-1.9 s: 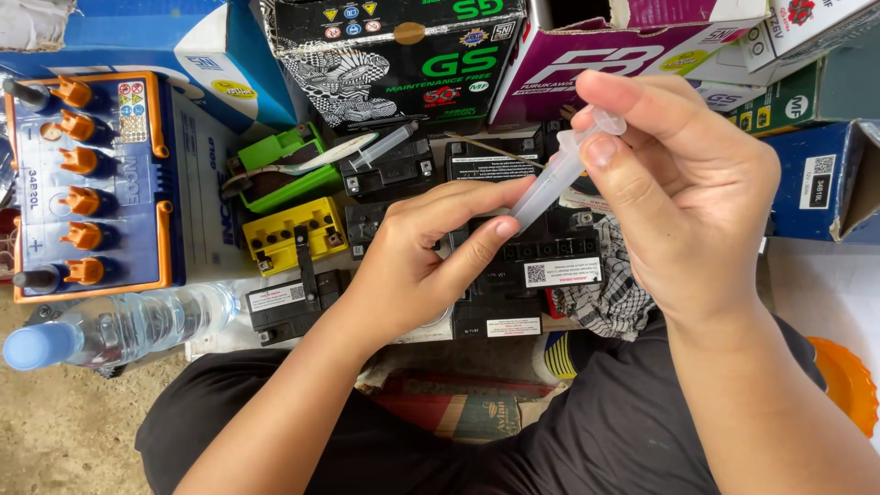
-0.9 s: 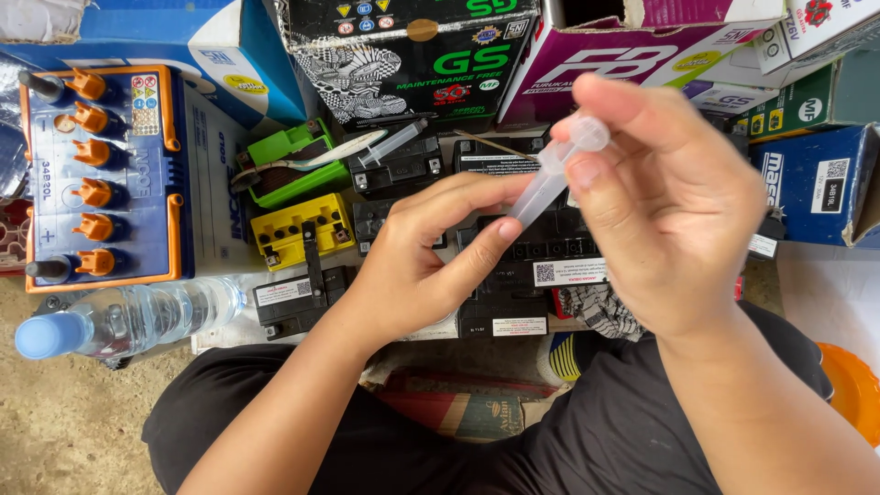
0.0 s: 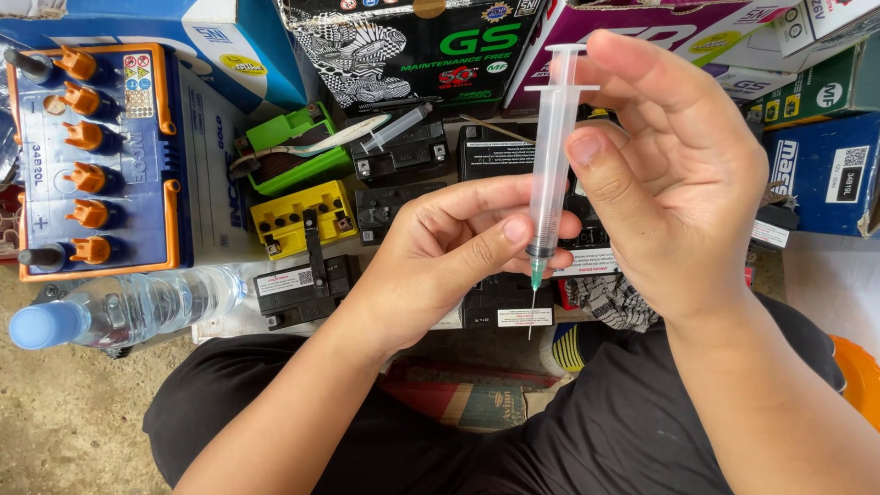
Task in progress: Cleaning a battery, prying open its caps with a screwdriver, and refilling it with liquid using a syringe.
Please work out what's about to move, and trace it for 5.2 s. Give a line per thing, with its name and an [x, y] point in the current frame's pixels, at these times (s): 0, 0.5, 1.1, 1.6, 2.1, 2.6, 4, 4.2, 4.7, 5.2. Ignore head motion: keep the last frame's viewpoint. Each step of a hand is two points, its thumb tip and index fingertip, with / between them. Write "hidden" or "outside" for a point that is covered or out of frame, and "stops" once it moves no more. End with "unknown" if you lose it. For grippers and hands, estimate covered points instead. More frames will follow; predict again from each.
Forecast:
clear plastic syringe with green needle hub: [550, 172] [548, 177] [550, 138] [549, 137] [535, 155] [537, 196] [526, 194] [527, 194] [530, 193] [534, 191]
left hand: [521, 233]/[555, 189] [519, 220]/[562, 191] [529, 211]/[547, 161] [529, 209]/[546, 160] [520, 219]/[535, 169] [521, 250]/[528, 212] [523, 237]/[531, 219] stops
right hand: [567, 146]/[604, 45] [559, 154]/[607, 50] [559, 154]/[637, 56] [559, 154]/[633, 60] [545, 174]/[614, 68] [547, 191]/[565, 101] [532, 181]/[523, 161] [530, 180]/[523, 163] [533, 177]/[527, 160] [538, 174]/[533, 155]

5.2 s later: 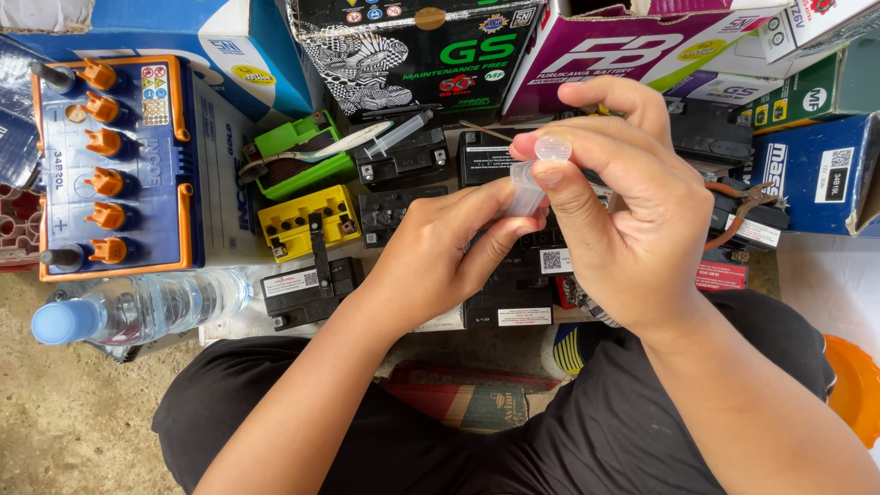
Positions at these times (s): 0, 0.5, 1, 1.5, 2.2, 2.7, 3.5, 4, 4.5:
clear plastic syringe with green needle hub: [531, 186] [525, 187] [515, 193] [518, 190] [555, 195] [537, 238] [462, 279] [464, 267] [536, 190]
left hand: [525, 231]/[529, 215] [519, 232]/[534, 217] [522, 231]/[530, 208] [535, 244]/[564, 151] [550, 243]/[573, 212] [542, 288]/[554, 247] [482, 304]/[478, 294] [483, 296]/[497, 263] [523, 229]/[535, 181]
right hand: [534, 167]/[530, 150] [522, 171]/[529, 150] [511, 198]/[511, 173] [515, 201]/[517, 170] [565, 201]/[583, 169] [557, 267]/[554, 211] [478, 282]/[478, 231] [480, 269]/[452, 247] [564, 187]/[562, 142]

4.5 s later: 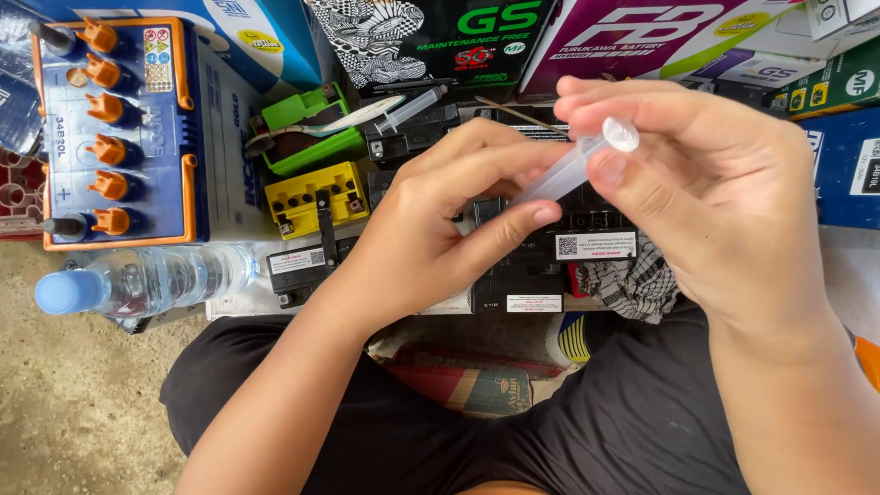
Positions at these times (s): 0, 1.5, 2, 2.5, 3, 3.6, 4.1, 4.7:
clear plastic syringe with green needle hub: [567, 172] [573, 153] [572, 151] [583, 149] [590, 146] [590, 145] [584, 147] [565, 174]
left hand: [550, 213]/[566, 162] [556, 196]/[577, 165] [567, 196]/[582, 156] [567, 196]/[585, 152] [573, 197]/[588, 151] [569, 203]/[585, 160] [565, 204]/[583, 162] [552, 223]/[563, 200]
right hand: [597, 170]/[598, 121] [589, 150]/[580, 114] [585, 137]/[568, 110] [596, 129]/[586, 102] [609, 117]/[599, 94] [615, 111]/[609, 83] [611, 108]/[608, 77] [575, 153]/[570, 132]

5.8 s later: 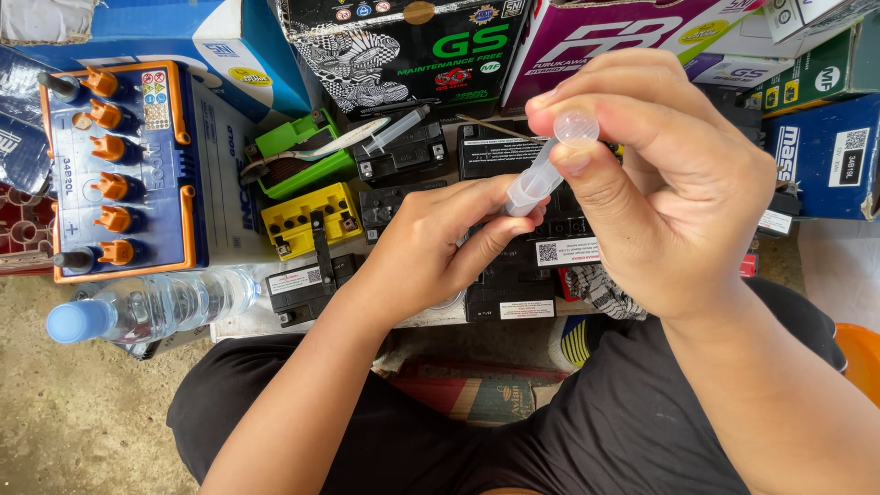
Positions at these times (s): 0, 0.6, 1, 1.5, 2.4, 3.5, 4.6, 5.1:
right hand: [547, 149]/[551, 122] [546, 140]/[556, 109] [551, 133]/[556, 105] [557, 125]/[564, 94] [590, 112]/[602, 72] [600, 112]/[609, 78] [597, 109]/[616, 75] [600, 96]/[610, 58]

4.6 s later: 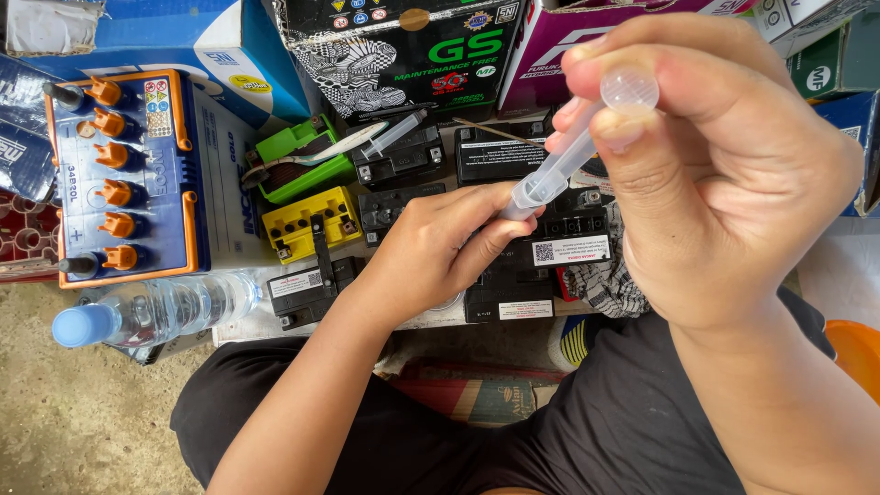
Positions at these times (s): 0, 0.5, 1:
right hand: [594, 112]/[612, 78] [596, 99]/[606, 61] [600, 96]/[600, 54]

